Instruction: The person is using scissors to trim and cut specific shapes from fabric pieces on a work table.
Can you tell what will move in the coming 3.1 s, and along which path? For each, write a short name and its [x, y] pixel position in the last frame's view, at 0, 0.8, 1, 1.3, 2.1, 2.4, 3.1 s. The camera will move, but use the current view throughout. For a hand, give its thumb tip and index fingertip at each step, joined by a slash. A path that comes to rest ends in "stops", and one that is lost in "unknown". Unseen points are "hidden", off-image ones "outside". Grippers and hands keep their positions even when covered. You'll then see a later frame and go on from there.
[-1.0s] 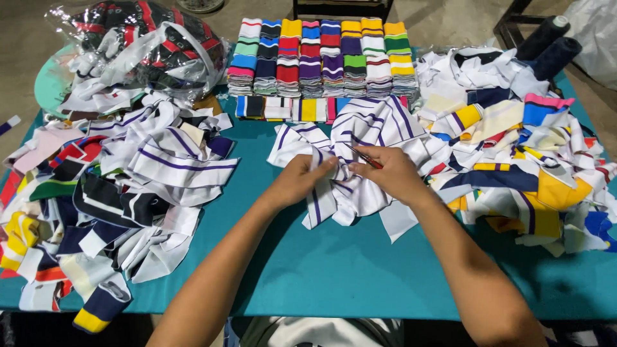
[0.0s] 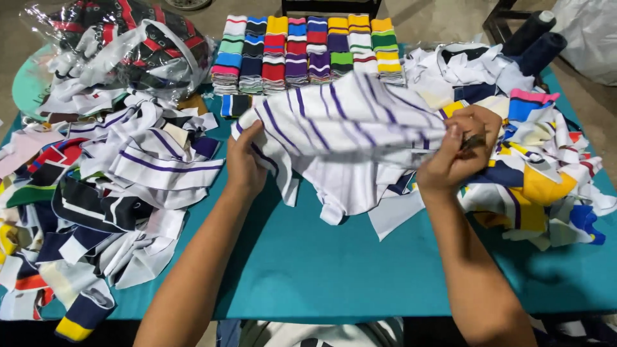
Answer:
white fabric with purple stripes: [345, 135] [340, 129] [349, 155] [343, 154] [344, 149] [342, 149] [341, 135]
small red-handled scissors: [472, 143] [490, 107] [480, 119] [400, 133] [332, 177] [328, 175] [317, 136]
left hand: [260, 114]/[262, 113] [267, 146]/[271, 144] [291, 139]/[284, 141] [270, 112]/[314, 124] [306, 168]/[295, 121] [311, 172]/[302, 130] [313, 137]/[297, 104]
right hand: [453, 126]/[444, 126] [465, 110]/[463, 88] [475, 112]/[468, 94] [389, 126]/[383, 122] [336, 163]/[340, 201] [332, 164]/[330, 194] [318, 127]/[324, 155]

